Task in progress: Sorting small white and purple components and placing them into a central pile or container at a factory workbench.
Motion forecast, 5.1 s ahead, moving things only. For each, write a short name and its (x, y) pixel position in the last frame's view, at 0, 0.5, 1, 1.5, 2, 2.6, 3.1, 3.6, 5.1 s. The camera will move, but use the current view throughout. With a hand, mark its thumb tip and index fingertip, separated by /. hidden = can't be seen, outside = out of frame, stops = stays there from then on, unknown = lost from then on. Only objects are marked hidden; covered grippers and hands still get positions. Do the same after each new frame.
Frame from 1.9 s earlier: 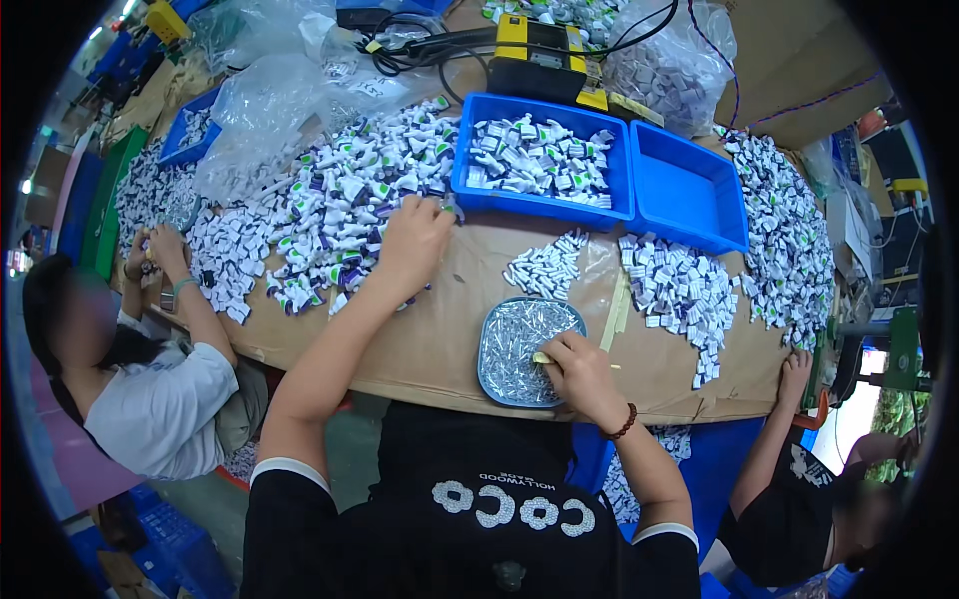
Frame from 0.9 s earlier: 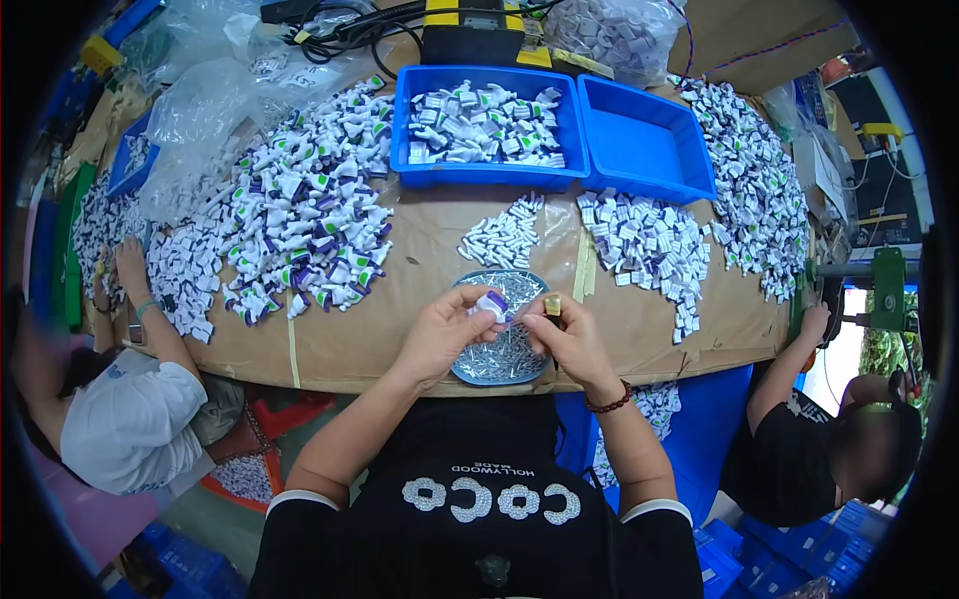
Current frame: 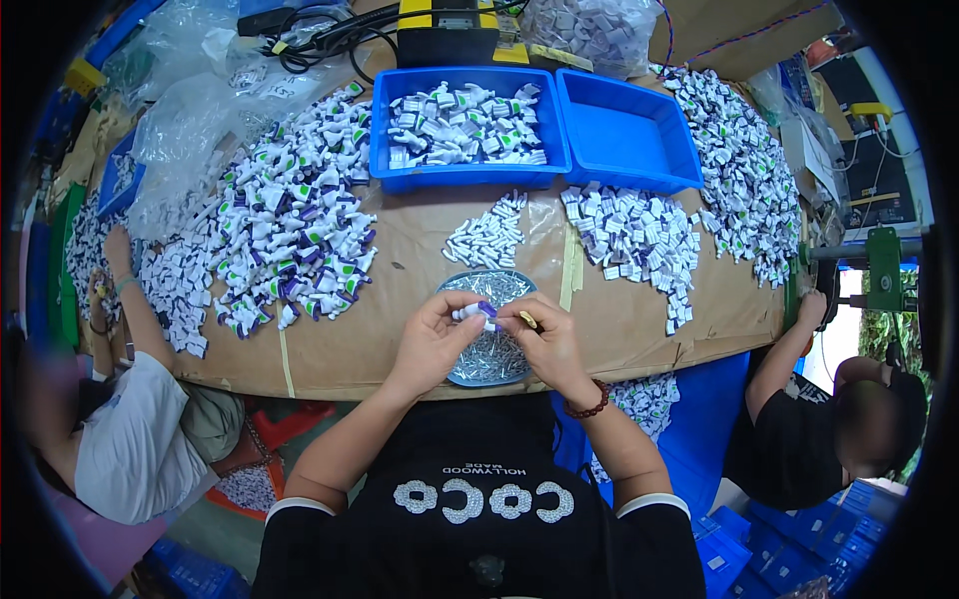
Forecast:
white and purple plastic toy body piece: (475, 313) (451, 299) (394, 294) (457, 286) (478, 295) (484, 300) (479, 311) (483, 328) (486, 297)
small white plastic peg: hidden hidden hidden (476, 271) (503, 292) (507, 298) hidden hidden (513, 298)
left hand: (479, 323)/(481, 302) (457, 309)/(458, 291) (395, 296)/(397, 280) (454, 297)/(460, 279) (478, 304)/(484, 286) (480, 304)/(489, 293) (472, 314)/(482, 302) (486, 340)/(492, 322) (485, 300)/(491, 288)
right hand: (501, 324)/(500, 316) (479, 311)/(479, 299) (451, 257)/(453, 250) (483, 264)/(482, 256) (510, 296)/(502, 287) (515, 304)/(509, 295) (528, 329)/(506, 313) (516, 335)/(502, 319) (530, 287)/(529, 275)

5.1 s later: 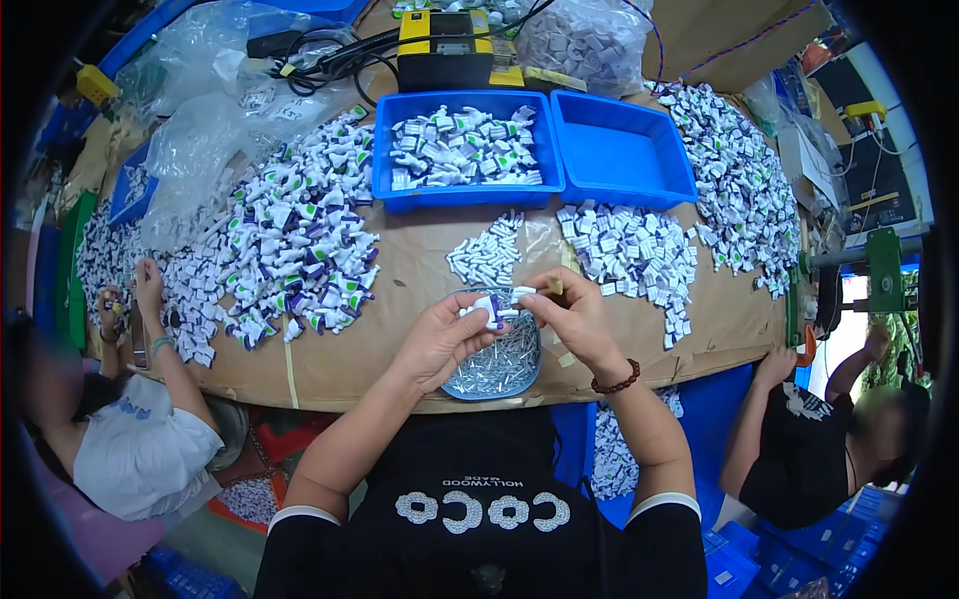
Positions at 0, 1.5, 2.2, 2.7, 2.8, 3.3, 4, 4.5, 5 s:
white and purple plastic toy body piece: (482, 311) (486, 343) (481, 349) (509, 263) (521, 189) hidden hidden hidden hidden
white and purple plastic toy body piece: hidden hidden hidden hidden hidden hidden (347, 252) (441, 285) (482, 310)
left hand: (481, 315)/(487, 303) (488, 333)/(488, 337) (474, 322)/(490, 345) (503, 246)/(498, 266) (519, 176)/(513, 195) (371, 201)/(372, 194) (355, 250)/(350, 245) (423, 277)/(438, 272) (473, 318)/(474, 300)
right hand: (524, 302)/(524, 290) (512, 325)/(504, 299) (494, 370)/(481, 331) (514, 310)/(512, 270) (542, 297)/(541, 261) (510, 356)/(507, 348) (511, 342)/(512, 337) (513, 327)/(505, 321) (502, 320)/(497, 315)

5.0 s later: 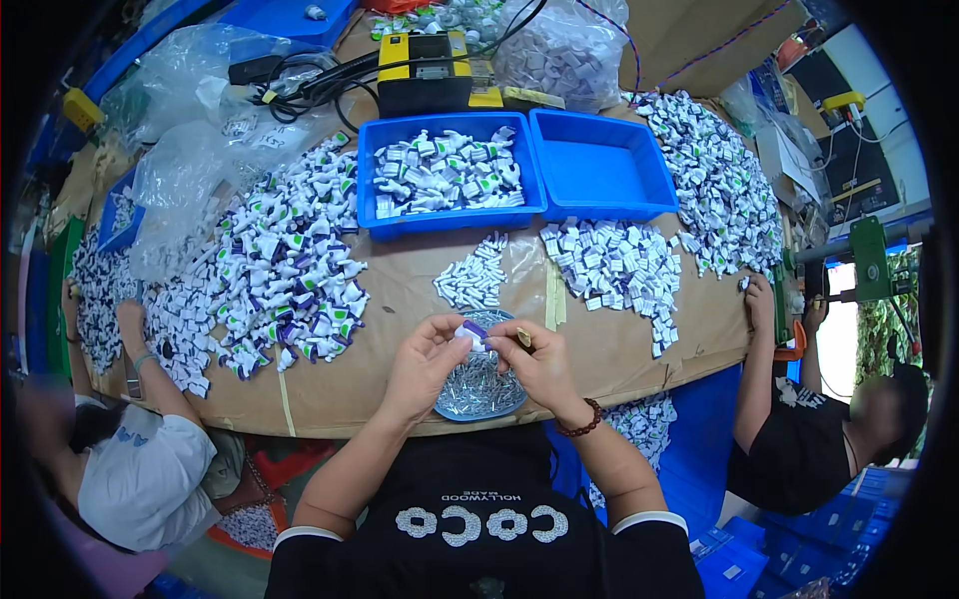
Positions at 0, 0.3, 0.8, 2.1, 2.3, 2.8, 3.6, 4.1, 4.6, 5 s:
white and purple plastic toy body piece: (472, 334) (470, 337) (466, 337) (465, 327) (470, 330) (473, 331) (478, 344) (482, 359) stops
small white plastic peg: hidden hidden hidden (488, 315) (488, 320) (490, 323) hidden hidden hidden (495, 359)
left hand: (463, 343)/(464, 325) (468, 345)/(468, 325) (473, 343)/(472, 324) (460, 335)/(463, 321) (463, 336)/(465, 322) (465, 335)/(475, 329) (469, 344)/(480, 343) (490, 372)/(497, 352) (486, 369)/(490, 356) (472, 353)/(478, 338)
right hand: (492, 343)/(487, 338) (494, 345)/(492, 338) (492, 336)/(492, 324) (494, 320)/(486, 316) (493, 323)/(487, 319) (497, 329)/(491, 323) (521, 358)/(502, 344) (514, 353)/(500, 340) (519, 368)/(501, 353) (530, 365)/(520, 346)

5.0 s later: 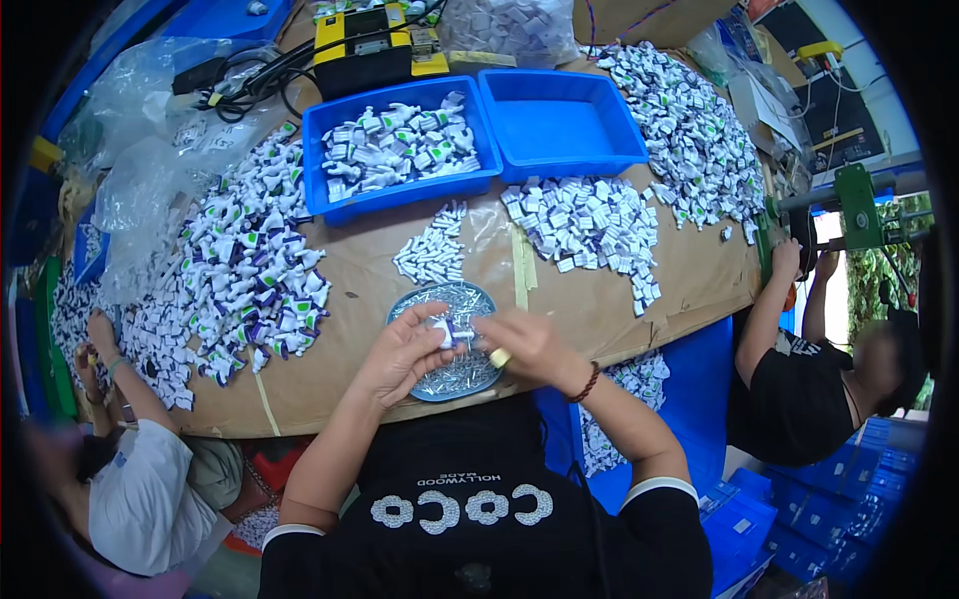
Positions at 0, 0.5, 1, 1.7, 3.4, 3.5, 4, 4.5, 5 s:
white and purple plastic toy body piece: (444, 331) (433, 324) (439, 322) (443, 328) (435, 335) (436, 340) (444, 350) (428, 304) hidden
left hand: (437, 330)/(443, 314) (431, 324)/(439, 311) (436, 324)/(441, 310) (438, 329)/(442, 315) (420, 311)/(445, 336) (423, 314)/(448, 344) (429, 333)/(448, 359) (409, 281)/(438, 315) (385, 176)/(379, 156)
right hand: (502, 336)/(488, 317) (538, 290)/(528, 275) (471, 306)/(471, 295) (472, 325)/(472, 317) (453, 362)/(430, 299) (454, 366)/(430, 302) (456, 366)/(426, 326) (452, 327)/(431, 293) (465, 356)/(458, 339)

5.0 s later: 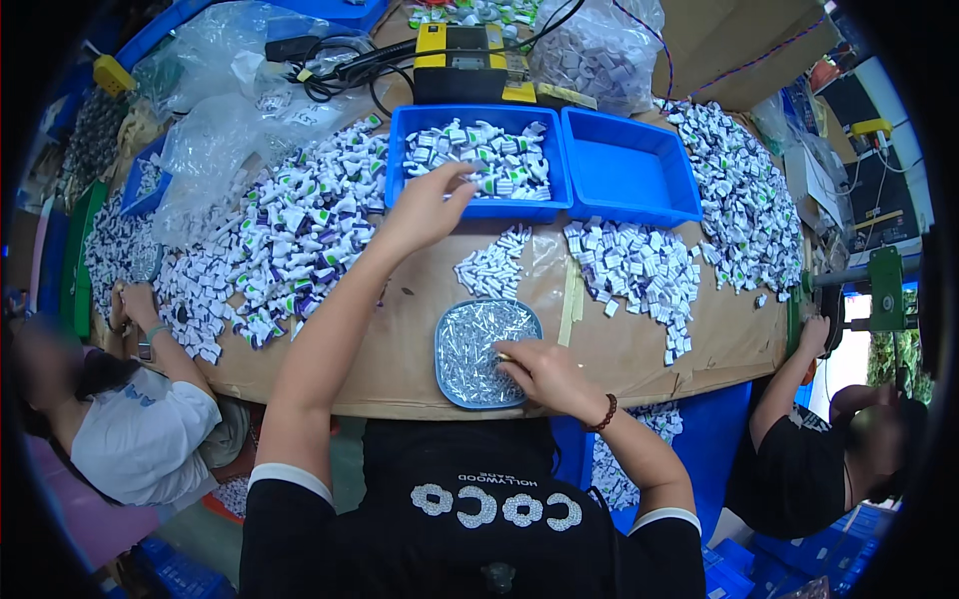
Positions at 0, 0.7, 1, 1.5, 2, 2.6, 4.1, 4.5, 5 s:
white and purple plastic toy body piece: hidden (377, 247) (347, 255) (484, 329) (489, 321) (486, 323) (490, 318) (493, 323) (505, 330)
left hand: (467, 188)/(464, 169) (390, 278)/(384, 272) (340, 244)/(352, 245) (486, 339)/(485, 315) (484, 327)/(481, 309) (494, 334)/(490, 313) (487, 325)/(492, 312) (487, 323)/(498, 318) (511, 347)/(518, 326)
right hand: (505, 371)/(502, 354) (515, 361)/(507, 353) (513, 348)/(509, 342) (512, 336)/(508, 326) (516, 335)/(517, 327) (512, 330)/(513, 326) (518, 324)/(512, 315) (531, 334)/(518, 317) (529, 332)/(523, 322)

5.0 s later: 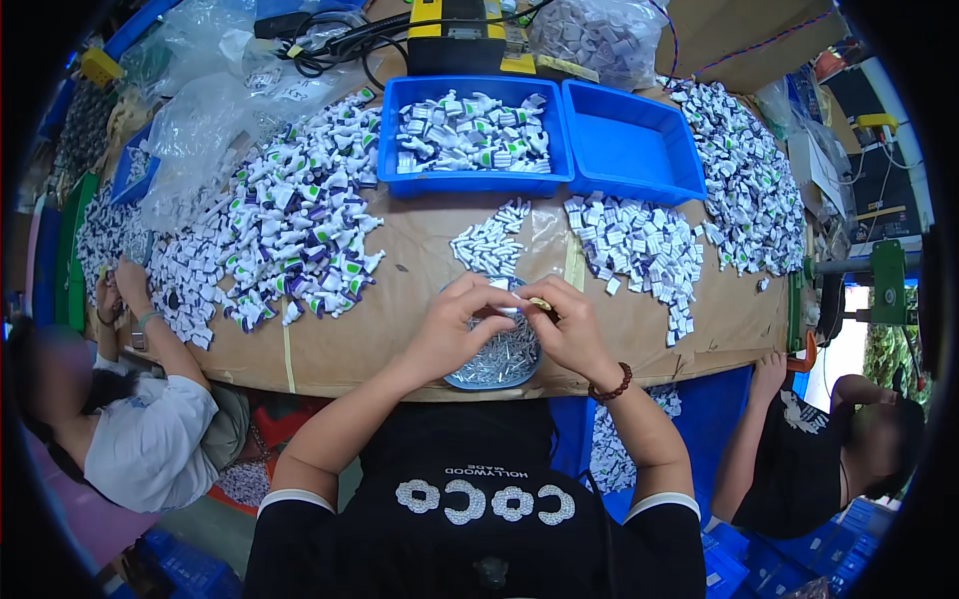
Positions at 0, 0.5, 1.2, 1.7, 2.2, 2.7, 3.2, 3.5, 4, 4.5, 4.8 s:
white and purple plastic toy body piece: (502, 307) (491, 312) (497, 314) (497, 308) (491, 307) (493, 319) (489, 323) (482, 331) (492, 348) hidden hidden
small square white and purple plastic part: hidden hidden hidden (536, 289) (518, 305) (513, 314) hidden hidden hidden hidden hidden
left hand: (508, 326)/(516, 303) (498, 321)/(503, 310) (499, 314)/(503, 300) (494, 307)/(508, 298) (490, 307)/(499, 296) (499, 329)/(500, 311) (489, 326)/(495, 326) (477, 303)/(494, 332) (487, 328)/(496, 338) (499, 150)/(496, 142) (401, 172)/(401, 162)
right hand: (527, 309)/(520, 298) (530, 329)/(515, 310) (613, 293)/(623, 283) (540, 297)/(541, 282) (524, 311)/(525, 301) (518, 321)/(519, 314) (523, 315)/(517, 282) (504, 354)/(492, 310) (499, 357)/(488, 323) (520, 327)/(516, 308) (509, 341)/(505, 328)

